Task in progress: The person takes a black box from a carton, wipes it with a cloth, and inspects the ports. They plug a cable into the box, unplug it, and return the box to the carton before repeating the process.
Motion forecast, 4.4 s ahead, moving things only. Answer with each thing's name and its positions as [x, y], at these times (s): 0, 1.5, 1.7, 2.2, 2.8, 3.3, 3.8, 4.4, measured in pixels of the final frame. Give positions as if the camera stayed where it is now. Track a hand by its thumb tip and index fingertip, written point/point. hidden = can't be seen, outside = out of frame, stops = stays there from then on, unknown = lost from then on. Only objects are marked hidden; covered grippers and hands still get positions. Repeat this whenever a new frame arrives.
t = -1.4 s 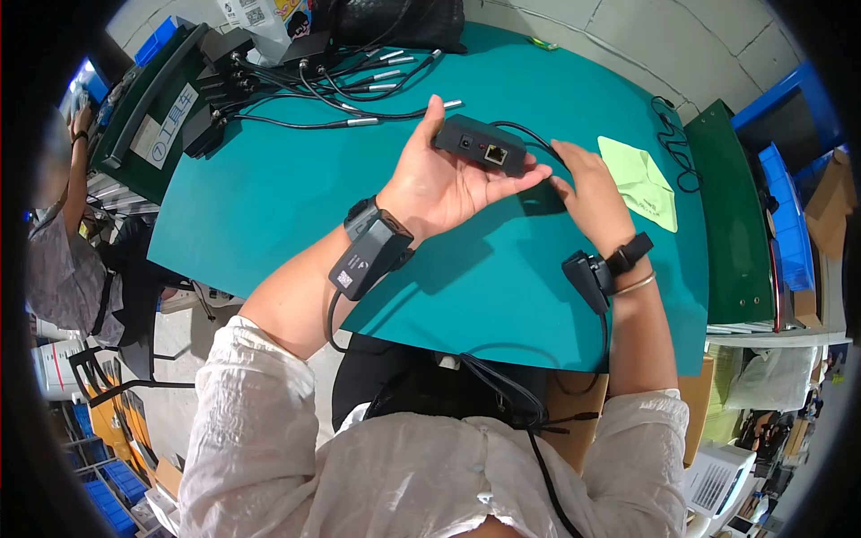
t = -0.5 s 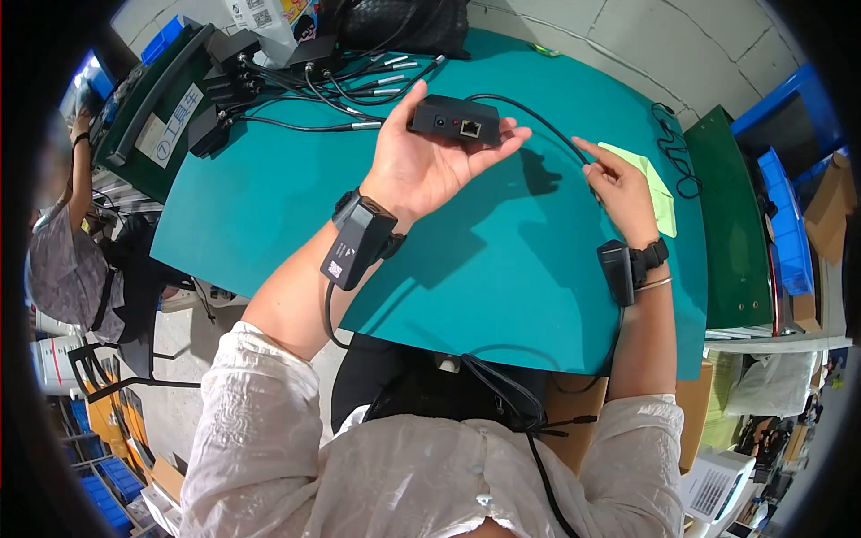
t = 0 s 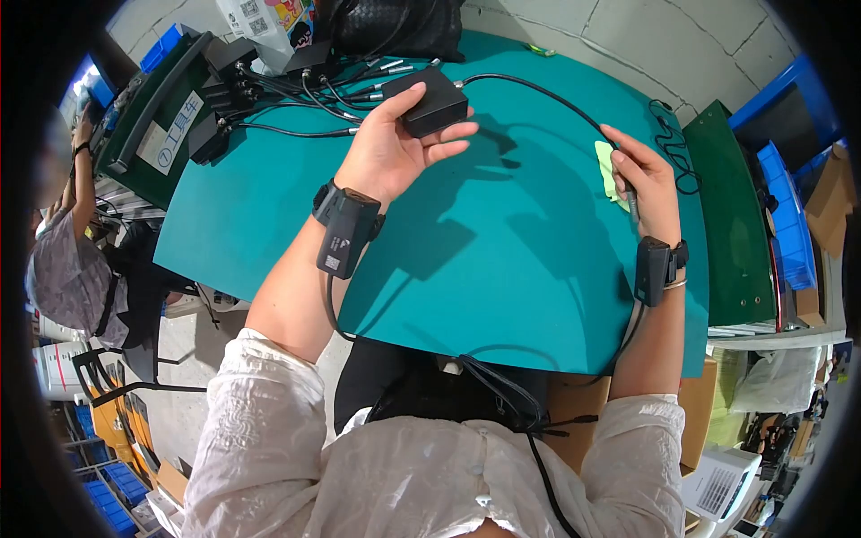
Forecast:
black box with cable: [426, 102] [427, 97] [429, 100] [435, 100] [437, 99] [438, 97] [469, 120] [483, 137]
left hand: [414, 81]/[449, 92] [407, 88]/[429, 91] [408, 90]/[425, 90] [411, 89]/[428, 91] [410, 91]/[427, 91] [412, 92]/[424, 92] [478, 152]/[480, 107] [481, 161]/[502, 119]
right hand: [613, 153]/[604, 129] [656, 137]/[635, 140] [633, 141]/[623, 141] [588, 167]/[596, 160] [580, 172]/[598, 162] [599, 161]/[606, 156] [655, 151]/[649, 146] [658, 147]/[652, 142]

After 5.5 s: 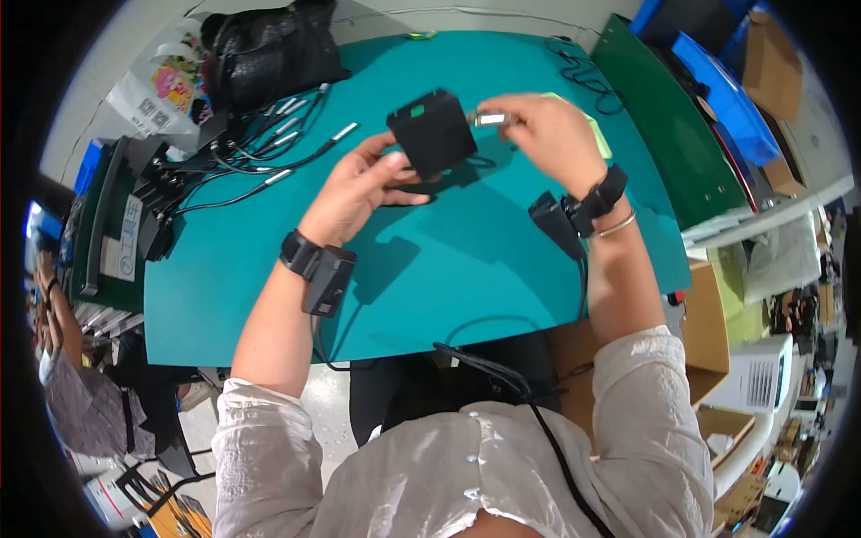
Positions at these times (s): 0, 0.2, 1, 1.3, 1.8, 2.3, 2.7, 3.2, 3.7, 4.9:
black box with cable: [432, 133] [580, 112] [615, 407] [606, 402] hidden hidden hidden hidden hidden hidden
black box with cable: [215, 129] [215, 129] [215, 129] [215, 129] [215, 129] [215, 129] [215, 129] [215, 129] [215, 130] [375, 101]
left hand: [397, 150]/[411, 138] [389, 146]/[412, 137] [378, 146]/[392, 138] [384, 150]/[399, 141] [381, 154]/[393, 140] [173, 220]/[152, 207] [156, 176]/[122, 178] [151, 164]/[123, 158] [223, 141]/[204, 150] [310, 104]/[379, 125]
right hand: [515, 125]/[491, 109] [661, 148]/[640, 117] [634, 410]/[637, 403] [618, 409]/[618, 404] [647, 382]/[647, 363] [597, 177]/[591, 166] [434, 167]/[427, 163] [451, 166]/[444, 162] [449, 167]/[443, 163] [454, 180]/[451, 162]

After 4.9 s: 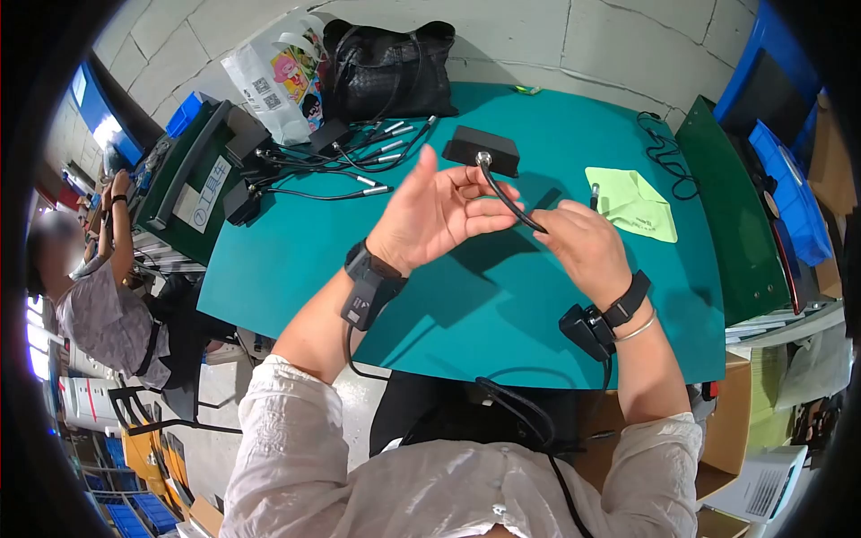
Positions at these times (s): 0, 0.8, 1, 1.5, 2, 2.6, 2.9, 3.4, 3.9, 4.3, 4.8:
black box with cable: [482, 151] [451, 176] [471, 212] [497, 255] [484, 226] [477, 214] [496, 255] [505, 251] [485, 227] [506, 216] [517, 212]
light green cloth: [632, 203] [632, 203] [632, 203] [632, 203] [619, 191] [482, 245] [493, 229] [570, 202] [661, 225] stops
left hand: [430, 142]/[485, 177] [389, 151]/[478, 170] [416, 158]/[499, 193] [488, 213]/[534, 236] [457, 182]/[512, 204] [460, 193]/[502, 210] [475, 209]/[514, 221] [481, 201]/[531, 220] [457, 192]/[499, 207] [449, 182]/[504, 199] [465, 187]/[515, 199]
right hand: [536, 239]/[537, 223] [564, 211]/[558, 200] [573, 208]/[566, 197] [582, 211]/[585, 171] [612, 209]/[621, 203] [483, 288]/[465, 249] [471, 294]/[466, 217] [605, 177]/[590, 183] [560, 213]/[570, 169] [511, 249]/[507, 196] [520, 245]/[519, 192]

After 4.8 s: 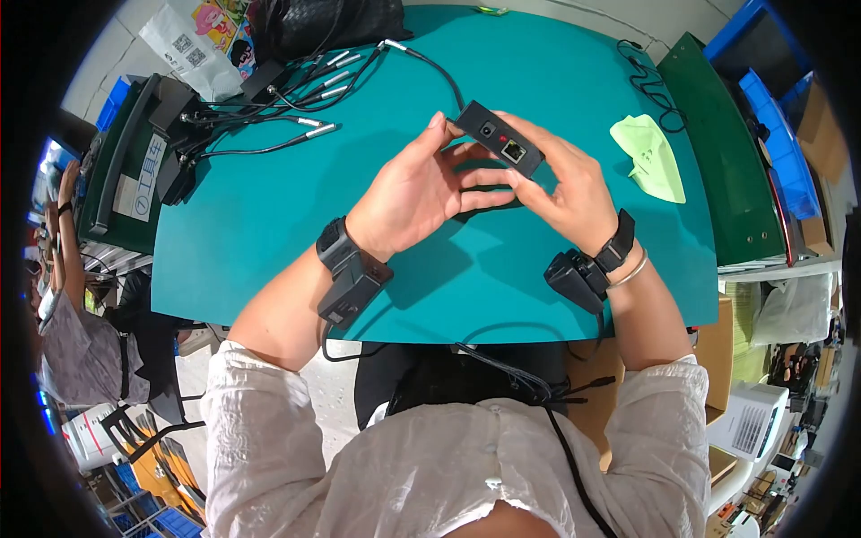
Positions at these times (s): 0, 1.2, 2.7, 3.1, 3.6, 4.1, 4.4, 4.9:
black box with cable: [499, 140] [457, 154] [378, 114] [390, 116] [396, 118] [400, 119] [403, 121] [420, 124]
left hand: [434, 111]/[498, 123] [441, 129]/[490, 123] [340, 103]/[390, 94] [354, 104]/[398, 96] [362, 104]/[404, 99] [366, 104]/[409, 99] [372, 103]/[415, 98] [396, 106]/[434, 104]
right hand: [509, 179]/[505, 115] [488, 206]/[480, 131] [609, 105]/[602, 92] [566, 132]/[568, 114] [549, 149]/[551, 126] [544, 161]/[543, 139] [527, 176]/[536, 161] [519, 189]/[533, 173]

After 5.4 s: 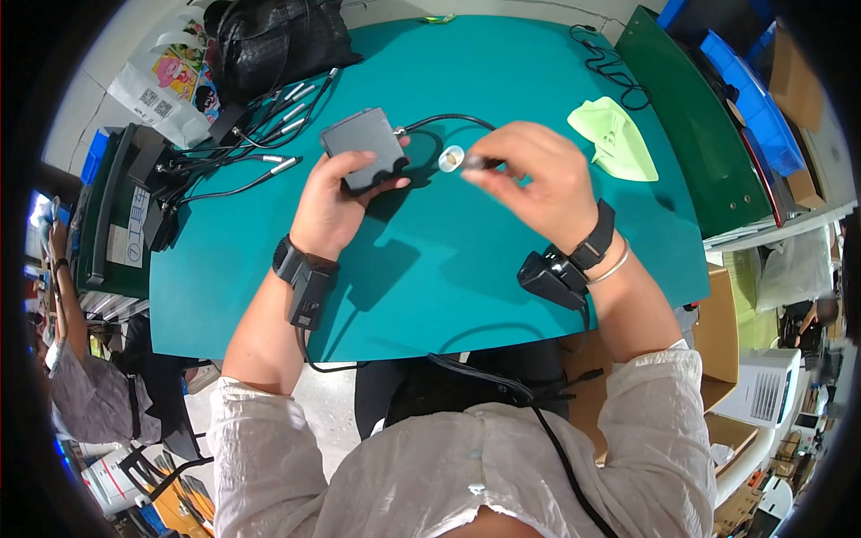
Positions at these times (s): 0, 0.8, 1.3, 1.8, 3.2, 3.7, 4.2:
black box with cable: [365, 151] [406, 167] [410, 171] [400, 160] [418, 193] [749, 326] [636, 389]
left hand: [364, 150]/[384, 122] [411, 192]/[427, 132] [414, 199]/[432, 138] [399, 156]/[422, 125] [420, 206]/[438, 158] [436, 198]/[474, 183] [431, 187]/[464, 176]
right hand: [472, 174]/[482, 157] [626, 86]/[604, 78] [624, 84]/[605, 79] [552, 81]/[515, 82] [480, 222]/[478, 192] [757, 369]/[767, 353] [630, 399]/[630, 394]

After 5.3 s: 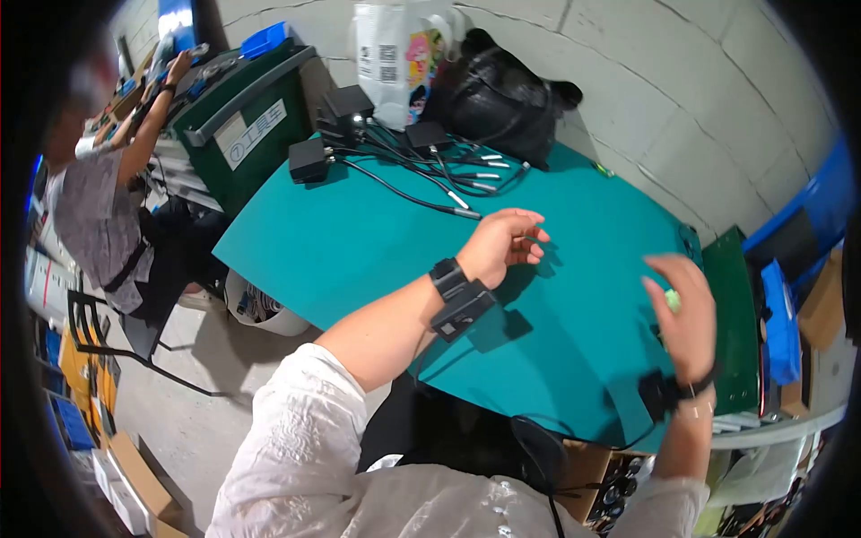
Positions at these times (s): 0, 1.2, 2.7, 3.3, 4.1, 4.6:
black box with cable: [425, 136] [540, 214] [547, 260] [540, 292] [546, 306] [552, 286]
light green cloth: [673, 300] [673, 300] [673, 300] [563, 277] [576, 281] [675, 307]
left hand: [534, 219]/[543, 223] [520, 184]/[553, 217] [539, 214]/[587, 256] [546, 243]/[574, 262] [551, 250]/[582, 272] [570, 235]/[608, 285]
right hand: [653, 286]/[656, 266] [582, 210]/[584, 202] [664, 311]/[667, 311] [549, 326]/[560, 280] [567, 300]/[560, 268] [699, 283]/[696, 279]

